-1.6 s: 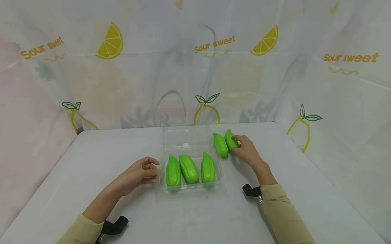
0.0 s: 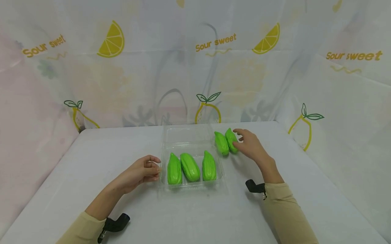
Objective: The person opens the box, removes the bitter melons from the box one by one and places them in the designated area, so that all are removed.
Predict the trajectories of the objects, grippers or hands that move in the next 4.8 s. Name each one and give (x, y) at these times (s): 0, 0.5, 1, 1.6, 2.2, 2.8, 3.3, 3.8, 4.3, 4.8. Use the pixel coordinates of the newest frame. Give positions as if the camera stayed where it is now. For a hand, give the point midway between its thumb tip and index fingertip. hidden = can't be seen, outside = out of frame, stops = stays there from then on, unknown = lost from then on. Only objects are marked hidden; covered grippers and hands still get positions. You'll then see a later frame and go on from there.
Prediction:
green bitter melon: (209, 166) (209, 166) (209, 166) (209, 166) (205, 166) (204, 166) (202, 165) (202, 164) (202, 161) (205, 156)
right hand: (230, 136) (222, 137) (210, 144) (200, 157) (198, 171) (197, 172) (198, 171) (199, 167) (201, 164) (204, 159)

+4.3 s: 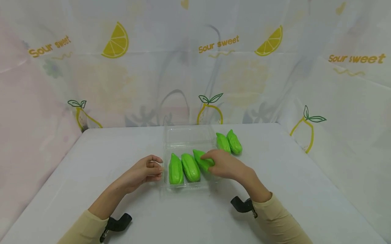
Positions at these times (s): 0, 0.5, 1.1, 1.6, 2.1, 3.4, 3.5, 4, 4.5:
green bitter melon: (203, 162) (207, 156) (212, 150) (218, 142) (228, 133) (244, 136) (244, 137) (245, 140) (244, 141)
right hand: (203, 164) (206, 160) (211, 152) (217, 144) (228, 137) (244, 139) (244, 140) stops

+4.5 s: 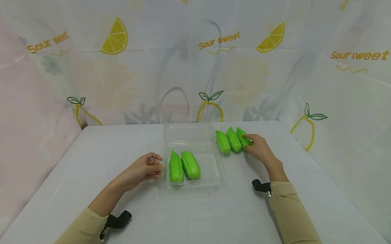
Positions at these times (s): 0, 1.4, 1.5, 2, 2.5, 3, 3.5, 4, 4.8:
right hand: (243, 141) (239, 134) (237, 135) (226, 137) (213, 143) (199, 153) (192, 160) (187, 165) (186, 167)

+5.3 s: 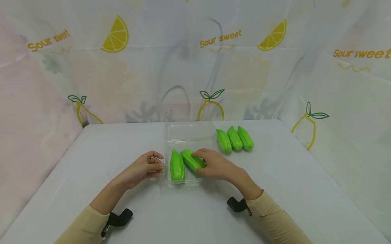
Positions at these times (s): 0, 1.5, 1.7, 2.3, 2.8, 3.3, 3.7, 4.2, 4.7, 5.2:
green bitter melon: (193, 161) (228, 129) (234, 127) (243, 127) (250, 127) (255, 129) (258, 134) (257, 138) stops
right hand: (191, 164) (229, 131) (234, 128) (243, 127) (250, 128) (254, 129) (257, 134) (256, 138) stops

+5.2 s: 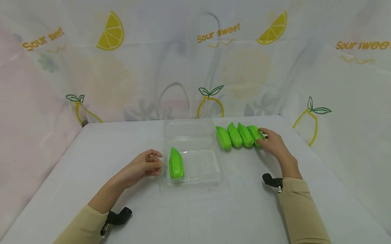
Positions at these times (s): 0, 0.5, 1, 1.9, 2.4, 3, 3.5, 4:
right hand: (255, 135) (254, 131) (245, 129) (219, 134) (201, 145) (181, 160) (168, 168) (169, 168)

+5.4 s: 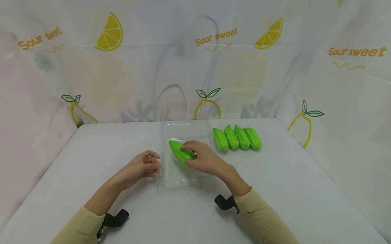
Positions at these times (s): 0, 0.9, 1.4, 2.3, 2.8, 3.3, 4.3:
green bitter melon: (181, 152) (203, 135) (219, 131) (249, 125) (260, 126) (265, 131) (264, 137)
right hand: (179, 156) (200, 138) (216, 132) (247, 127) (260, 129) (264, 133) (263, 139)

